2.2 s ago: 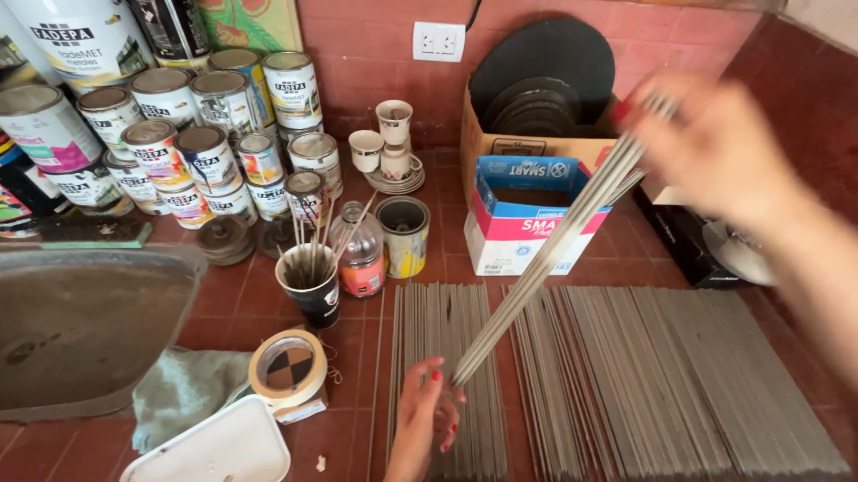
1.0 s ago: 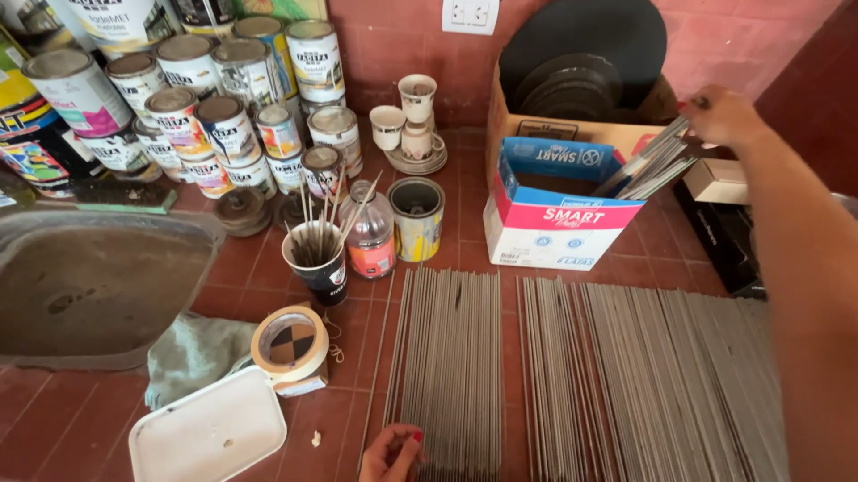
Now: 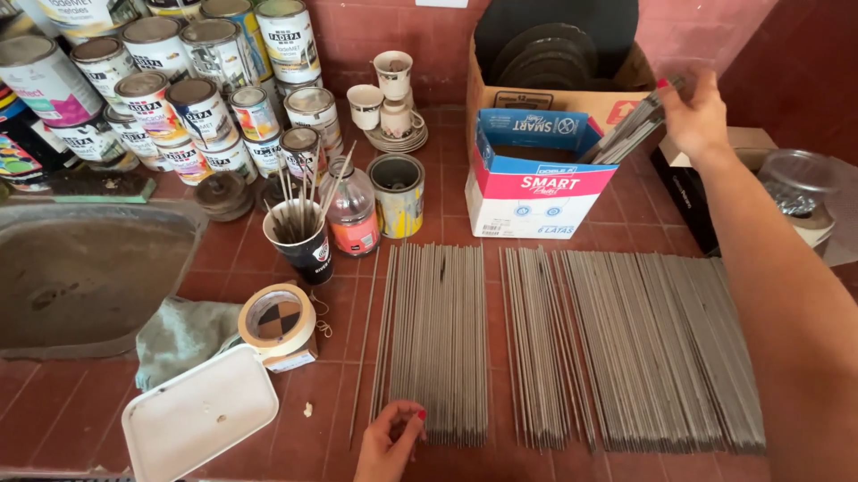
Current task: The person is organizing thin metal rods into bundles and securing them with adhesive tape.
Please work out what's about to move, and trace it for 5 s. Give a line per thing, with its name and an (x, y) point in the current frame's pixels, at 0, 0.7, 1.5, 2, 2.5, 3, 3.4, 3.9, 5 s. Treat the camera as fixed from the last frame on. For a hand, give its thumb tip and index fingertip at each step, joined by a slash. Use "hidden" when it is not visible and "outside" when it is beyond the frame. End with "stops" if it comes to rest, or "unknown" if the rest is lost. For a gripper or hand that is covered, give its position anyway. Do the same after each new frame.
bundle of thin metal rods: (627, 129) (578, 116) (561, 147) (565, 146) stops
taped bundle of metal rods: hidden hidden (497, 141) (497, 141) (478, 124) (486, 118) (476, 98) (481, 121) (481, 121)
left hand: (419, 420)/(422, 413) (414, 431)/(417, 424) (430, 436)/(432, 426) (420, 441)/(424, 432) (422, 430)/(422, 423) (395, 425)/(393, 421) (396, 427)/(396, 421) (431, 411)/(424, 398) (495, 376)/(490, 340)
right hand: (665, 87)/(685, 66) (599, 89)/(597, 67) (569, 143)/(570, 123) (597, 108)/(585, 104) (465, 128)/(491, 89) (484, 118)/(492, 109) (473, 104)/(482, 86) (515, 325)/(512, 307) (496, 385)/(491, 352)

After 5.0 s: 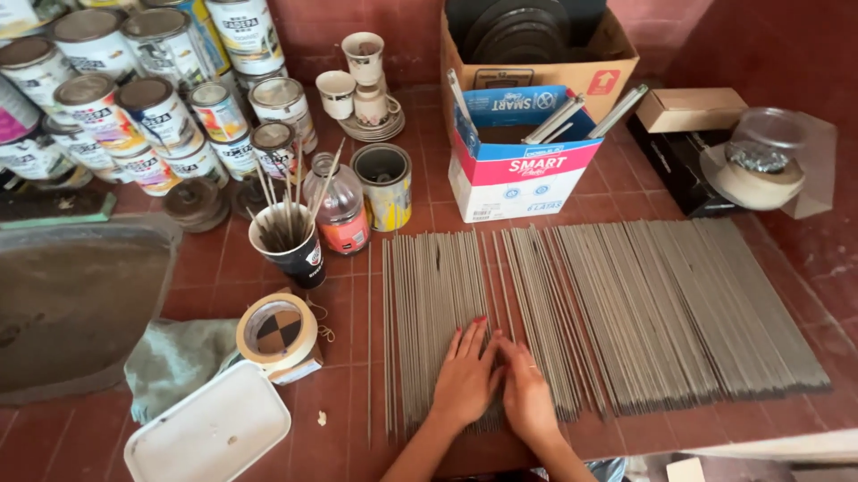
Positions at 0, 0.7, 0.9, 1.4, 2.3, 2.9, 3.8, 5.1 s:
loose bunch of thin metal rods: (505, 295) (498, 305) (506, 307) (515, 293) (478, 335) (481, 350) (496, 329) (470, 337)
left hand: (504, 365)/(495, 330) (496, 370)/(489, 336) (495, 369)/(488, 335) (499, 368)/(494, 337) (486, 361)/(490, 340) (482, 362)/(490, 343) (503, 350)/(506, 327) (477, 360)/(480, 337)
right hand: (507, 374)/(499, 343) (520, 377)/(524, 370) (527, 380)/(532, 361) (544, 372)/(531, 367) (533, 372)/(542, 357) (547, 370)/(551, 360) (529, 395)/(531, 370) (508, 385)/(525, 349)

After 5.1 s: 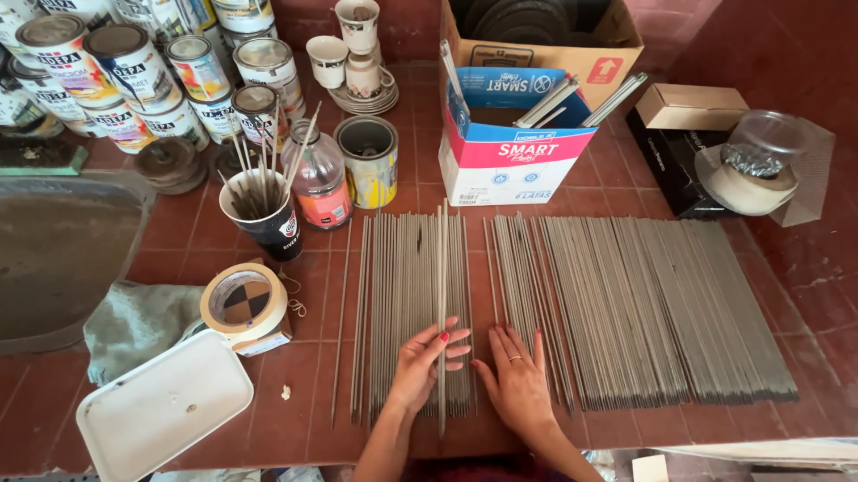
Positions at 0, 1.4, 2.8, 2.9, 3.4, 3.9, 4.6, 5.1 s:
loose bunch of thin metal rods: (442, 316) (445, 313) (457, 300) (457, 302) (446, 285) (435, 292) stops
left hand: (447, 339)/(452, 317) (448, 340)/(456, 318) (462, 320)/(471, 298) (462, 320)/(473, 301) (455, 317)/(465, 296) (444, 321)/(452, 300) stops
right hand: (476, 365)/(496, 331) (494, 357)/(493, 335) (485, 357)/(485, 331) (477, 361)/(479, 336) (460, 380)/(468, 351) (504, 353)/(524, 327) (504, 353)/(514, 333) (529, 348)/(533, 343)

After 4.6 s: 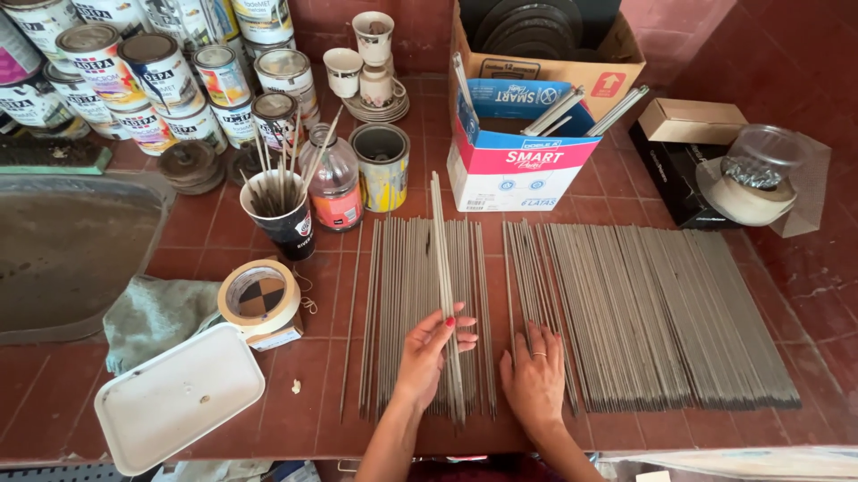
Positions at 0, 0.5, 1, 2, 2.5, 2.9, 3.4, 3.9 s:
loose bunch of thin metal rods: (446, 297) (445, 297) (457, 297) (465, 291) (448, 303) stops
left hand: (453, 322)/(463, 304) (452, 323)/(461, 305) (462, 323)/(472, 306) (475, 325)/(483, 316) (457, 326)/(462, 311) stops
right hand: (509, 355)/(519, 336) (534, 351)/(538, 345) (506, 360)/(510, 339) (478, 373)/(479, 352) (489, 368)/(526, 341) (480, 372)/(513, 338) stops

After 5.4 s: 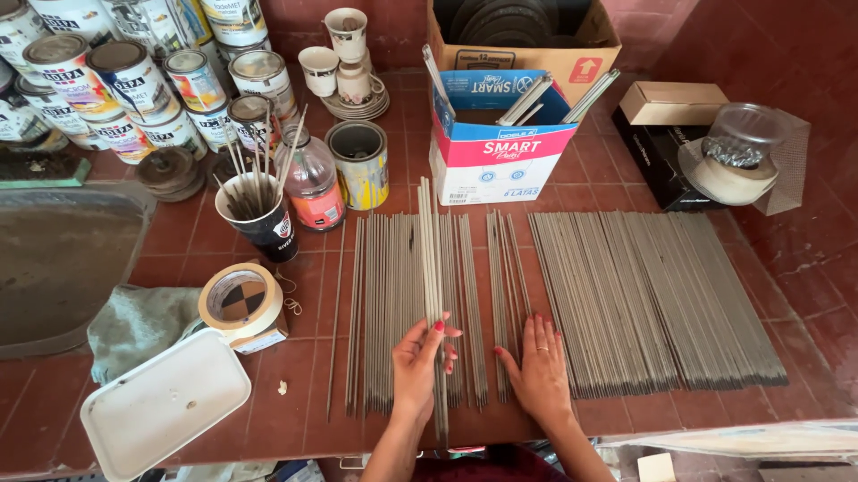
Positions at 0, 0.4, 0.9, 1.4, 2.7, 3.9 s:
loose bunch of thin metal rods: (433, 307) (431, 308) (431, 309) (433, 310) (451, 316) (452, 310)
row of loose metal rods: (508, 301) (504, 301) (490, 301) (482, 302) stops
left hand: (442, 329)/(447, 314) (440, 330)/(444, 314) (439, 330)/(444, 313) (439, 333)/(445, 316) (459, 335)/(463, 319) (460, 328)/(464, 313)
right hand: (499, 350)/(533, 320) (495, 346)/(517, 314) (462, 351)/(494, 304) (453, 359)/(475, 306) (518, 353)/(552, 322) (512, 350)/(545, 319)

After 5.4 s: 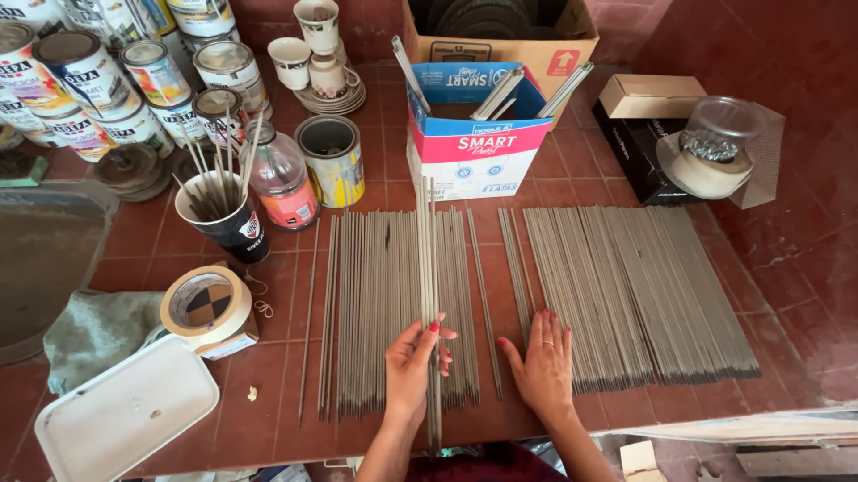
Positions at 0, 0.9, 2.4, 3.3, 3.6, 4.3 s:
loose bunch of thin metal rods: (430, 311) (418, 300) (410, 305) (416, 290) (419, 299) (425, 319)
small group of metal rods: (520, 292) (516, 291) (516, 291) (504, 281) (482, 284) (476, 288)
left hand: (438, 330)/(443, 314) (424, 327)/(433, 310) (413, 322)/(423, 310) (422, 310)/(427, 296) (425, 319)/(428, 302) (434, 338)/(436, 320)
right hand: (502, 343)/(542, 315) (546, 325)/(542, 311) (425, 356)/(429, 343) (466, 352)/(490, 310) (456, 351)/(491, 306) (447, 367)/(474, 305)

